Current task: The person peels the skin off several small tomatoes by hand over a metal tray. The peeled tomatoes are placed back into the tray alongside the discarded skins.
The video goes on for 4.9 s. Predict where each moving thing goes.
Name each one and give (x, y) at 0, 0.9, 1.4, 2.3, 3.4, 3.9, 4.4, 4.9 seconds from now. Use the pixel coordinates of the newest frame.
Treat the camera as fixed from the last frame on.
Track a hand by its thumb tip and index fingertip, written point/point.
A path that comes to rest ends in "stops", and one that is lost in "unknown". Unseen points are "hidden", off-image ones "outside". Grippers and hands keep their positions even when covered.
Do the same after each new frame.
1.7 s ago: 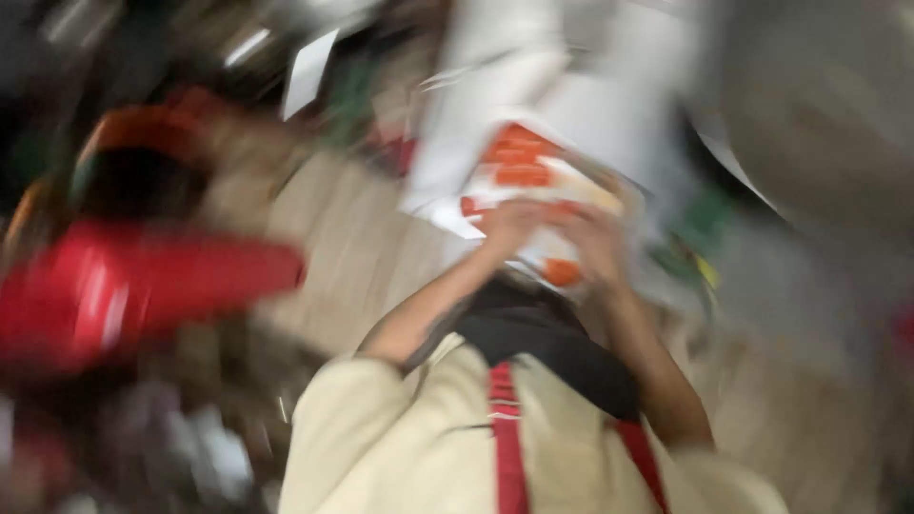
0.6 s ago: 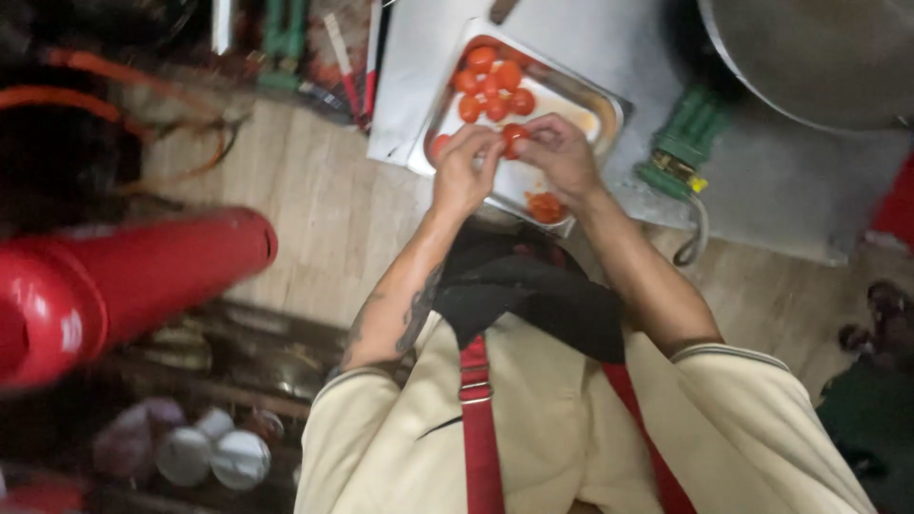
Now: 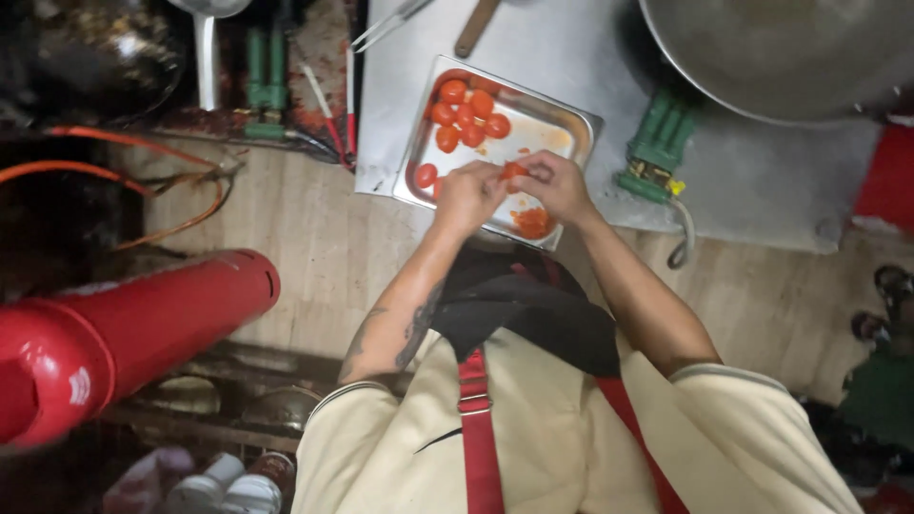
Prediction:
small red tomato: (513, 176) (503, 181) (522, 189) (528, 165) (514, 170) (500, 174) (497, 169) (501, 178)
left hand: (508, 181)/(507, 175) (514, 190)/(481, 190) (516, 185)/(515, 167) (515, 170)/(508, 165) (512, 185)/(512, 150) (506, 188)/(506, 164) (504, 179)/(500, 151) (507, 201)/(499, 160)
right hand: (509, 181)/(516, 163) (504, 185)/(500, 164) (517, 172)/(516, 174) (526, 175)/(535, 164) (524, 179)/(538, 180) (508, 178)/(513, 167) (512, 173)/(507, 151) (508, 174)/(505, 175)

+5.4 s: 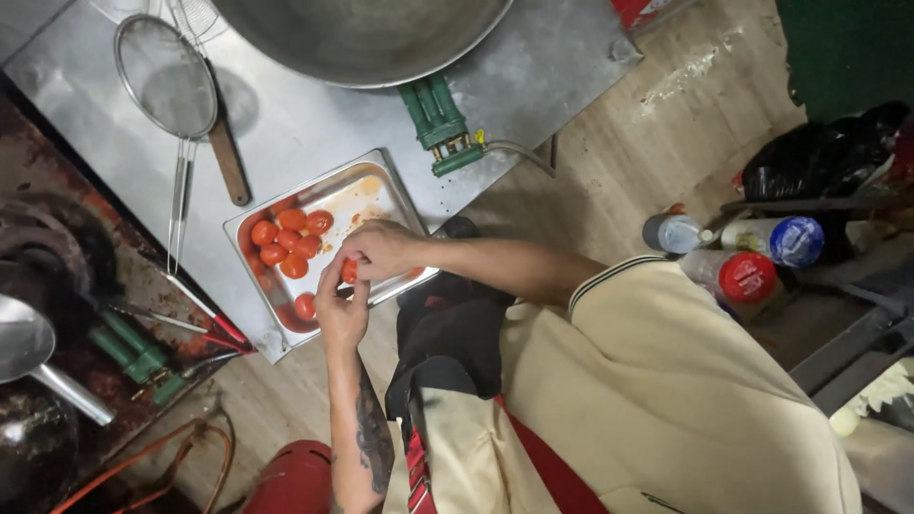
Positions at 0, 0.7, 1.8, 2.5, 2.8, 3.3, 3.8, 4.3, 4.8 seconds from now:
small red tomato: (348, 270) (343, 279) (330, 261) (331, 274) (342, 269) (342, 262) (352, 264) (349, 259) (337, 259)
left hand: (363, 274)/(343, 249) (357, 275)/(340, 270) (315, 258)/(310, 253) (341, 275)/(317, 272) (352, 273)/(329, 258) (347, 263)/(335, 255) (340, 263)/(339, 260) (339, 267)/(323, 256) (319, 267)/(326, 272)
right hand: (357, 272)/(361, 262) (342, 267)/(346, 261) (350, 248)/(354, 251) (377, 249)/(360, 251) (331, 253)/(337, 253) (336, 260)/(350, 246) (340, 262)/(336, 252) (337, 257)/(332, 247) (331, 264)/(320, 252)

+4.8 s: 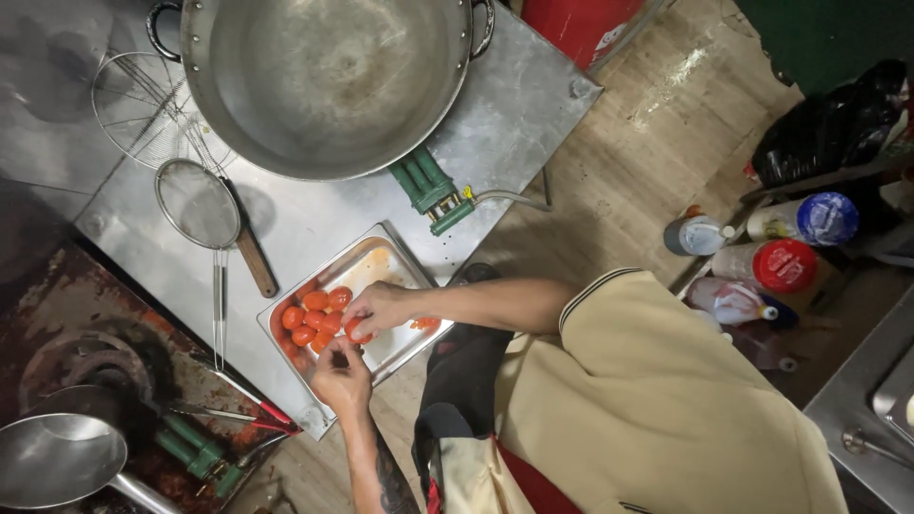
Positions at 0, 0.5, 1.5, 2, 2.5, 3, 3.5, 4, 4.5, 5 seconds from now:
small red tomato: (357, 330) (356, 327) (383, 312) (369, 321) (371, 306) (381, 298) (359, 304) (369, 307) (328, 286) (342, 297)
left hand: (343, 340)/(349, 344) (343, 335)/(332, 321) (341, 334)/(342, 329) (357, 320)/(353, 317) (351, 320)/(358, 319) (367, 323)/(349, 306) (328, 331)/(331, 330) (343, 330)/(320, 318) (295, 310)/(290, 302) (300, 324)/(301, 322)
right hand: (352, 336)/(341, 326) (357, 323)/(342, 317) (373, 327)/(358, 312) (358, 320)/(355, 320) (374, 317)/(366, 316) (364, 312)/(357, 299) (336, 324)/(331, 322) (341, 317)/(341, 318) (300, 300)/(290, 296) (317, 320)/(307, 318)

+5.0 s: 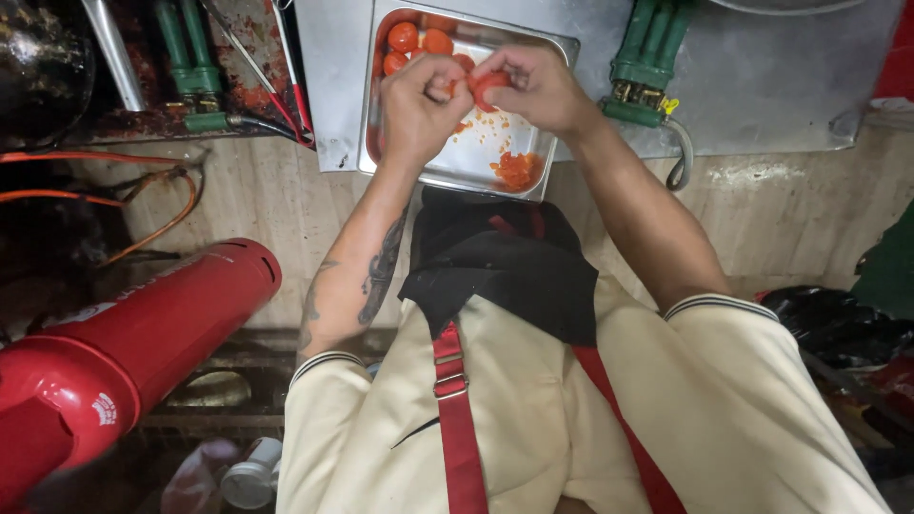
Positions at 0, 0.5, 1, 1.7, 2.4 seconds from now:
small red tomato: (490, 90) (489, 105) (477, 118) (389, 97) (391, 119)
piece of tomato skin: (453, 89) (447, 110) (442, 128) (352, 120) (314, 168)
left hand: (459, 81)/(465, 80) (476, 117)/(483, 98) (443, 125)/(455, 124) (377, 120)/(362, 96) (295, 161)/(301, 148)
right hand: (477, 95)/(470, 82) (483, 123)/(471, 82) (486, 132)/(474, 111) (377, 120)/(370, 94) (439, 125)/(435, 129)

